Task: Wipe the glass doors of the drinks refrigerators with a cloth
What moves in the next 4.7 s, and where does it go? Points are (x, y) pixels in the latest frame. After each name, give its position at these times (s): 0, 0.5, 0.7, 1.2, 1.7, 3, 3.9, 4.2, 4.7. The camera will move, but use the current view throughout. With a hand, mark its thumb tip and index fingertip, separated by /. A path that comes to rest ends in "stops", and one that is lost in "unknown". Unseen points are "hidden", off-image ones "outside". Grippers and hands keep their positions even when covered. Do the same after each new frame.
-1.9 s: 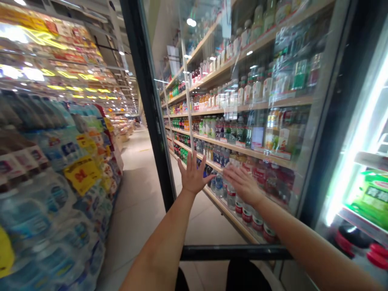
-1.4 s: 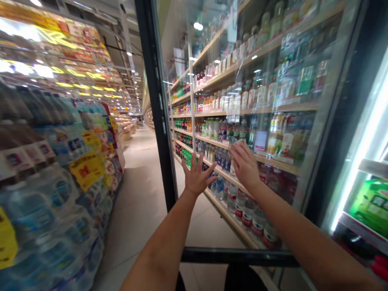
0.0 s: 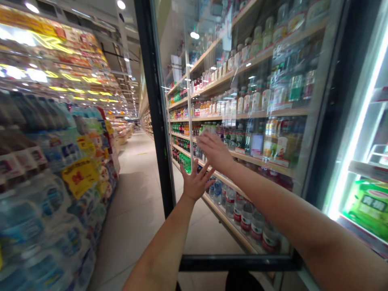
small crumpled whitish cloth: (205, 136) (190, 155) (207, 119) (219, 132) (223, 148) (215, 149) (214, 141) (221, 144) (200, 140)
black-framed glass refrigerator door: (241, 117) (240, 119) (240, 119) (240, 119) (239, 120) (236, 121) (235, 121) (234, 126) (234, 125)
left hand: (215, 180)/(216, 170) (213, 180)/(213, 173) (215, 180)/(216, 169) (213, 180)/(215, 170) (213, 180)/(214, 168) (196, 134)/(193, 118) (207, 145)/(211, 138) (221, 153)/(226, 140) (202, 152)/(204, 138)
right hand: (204, 148)/(196, 144) (190, 160)/(184, 160) (205, 137)/(196, 132) (213, 151)/(206, 146) (224, 161)/(215, 156) (216, 163)/(207, 156) (221, 153)/(221, 135) (232, 155)/(233, 140) (232, 158)/(234, 143)

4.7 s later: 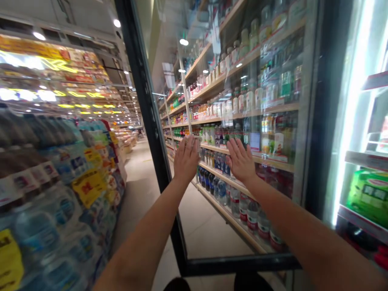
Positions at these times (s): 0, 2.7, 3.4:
small crumpled whitish cloth: (194, 143) (223, 177) (224, 169)
black-framed glass refrigerator door: (226, 125) (228, 122) (216, 131)
left hand: (197, 154)/(198, 141) (161, 201)/(157, 189) (166, 164)/(157, 159)
right hand: (227, 157)/(227, 142) (222, 187)/(221, 170) (226, 177)/(219, 167)

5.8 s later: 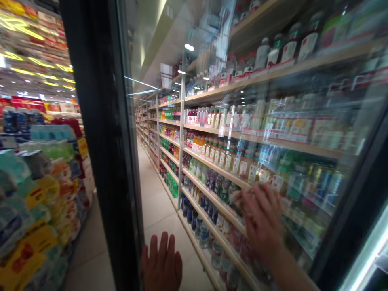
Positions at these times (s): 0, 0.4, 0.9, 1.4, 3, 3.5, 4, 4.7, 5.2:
small crumpled whitish cloth: (244, 197) (208, 201) (211, 196) (219, 193) (238, 135) (245, 138) (245, 135) (290, 105) (293, 74)
black-framed glass refrigerator door: (242, 154) (241, 155) (240, 158) (240, 158) (235, 157) (210, 149) (209, 143) (233, 142) (237, 140)
right hand: (252, 206)/(251, 194) (227, 213)/(215, 197) (224, 209)/(220, 192) (225, 205)/(225, 188) (237, 152)/(234, 131) (244, 151)/(251, 130) (245, 149)/(250, 127) (282, 120)/(290, 97) (287, 85)/(301, 63)

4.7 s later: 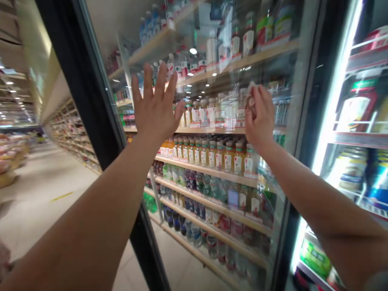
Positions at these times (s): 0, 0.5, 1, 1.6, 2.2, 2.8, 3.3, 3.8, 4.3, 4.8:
small crumpled whitish cloth: (251, 97) (247, 68) (231, 83) (216, 103) (236, 99) (219, 115) (224, 120) (238, 114) (226, 114) (220, 113)
black-framed glass refrigerator door: (209, 141) (211, 137) (212, 140) (218, 139) (216, 138) (212, 140) (213, 144) stops
left hand: (187, 103)/(178, 74) (184, 108)/(177, 76) (182, 108)/(179, 77) (182, 105)/(178, 76) (179, 108)/(178, 77) (178, 107)/(177, 76) (178, 106)/(177, 76) (177, 106)/(176, 77) (175, 106)/(176, 77) (179, 106)/(176, 77)
right hand: (247, 111)/(249, 90) (244, 78)/(251, 58) (227, 82)/(224, 66) (219, 115)/(212, 104) (237, 112)/(236, 97) (222, 132)/(215, 120) (228, 130)/(222, 117) (236, 126)/(234, 112) (227, 131)/(222, 117) (224, 128)/(216, 115)

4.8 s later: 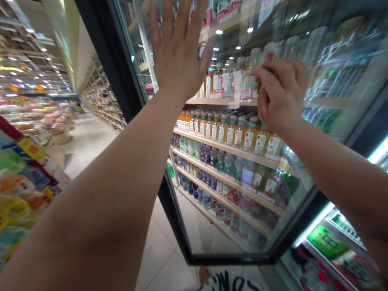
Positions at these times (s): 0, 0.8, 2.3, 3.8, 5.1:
small crumpled whitish cloth: (265, 60) (270, 55) (295, 52) (272, 60) (266, 125)
black-framed glass refrigerator door: (241, 109) (236, 111) (239, 112) (247, 112) (245, 127)
left hand: (205, 51)/outside (198, 55)/outside (196, 57)/outside (209, 52)/outside (202, 133)/(217, 117)
right hand: (265, 86)/(255, 66) (269, 84)/(260, 65) (281, 81)/(280, 60) (266, 98)/(259, 76) (261, 146)/(257, 131)

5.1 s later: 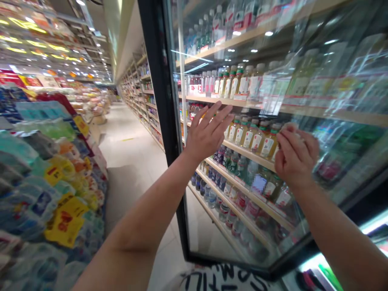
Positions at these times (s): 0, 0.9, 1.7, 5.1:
small crumpled whitish cloth: (287, 132) (261, 161) (239, 145) hidden
left hand: (221, 130)/(238, 117) (218, 158)/(220, 140) (215, 152)/(217, 138) unknown
right hand: (278, 151)/(276, 136) (259, 173)/(260, 160) (238, 157)/(230, 143) unknown

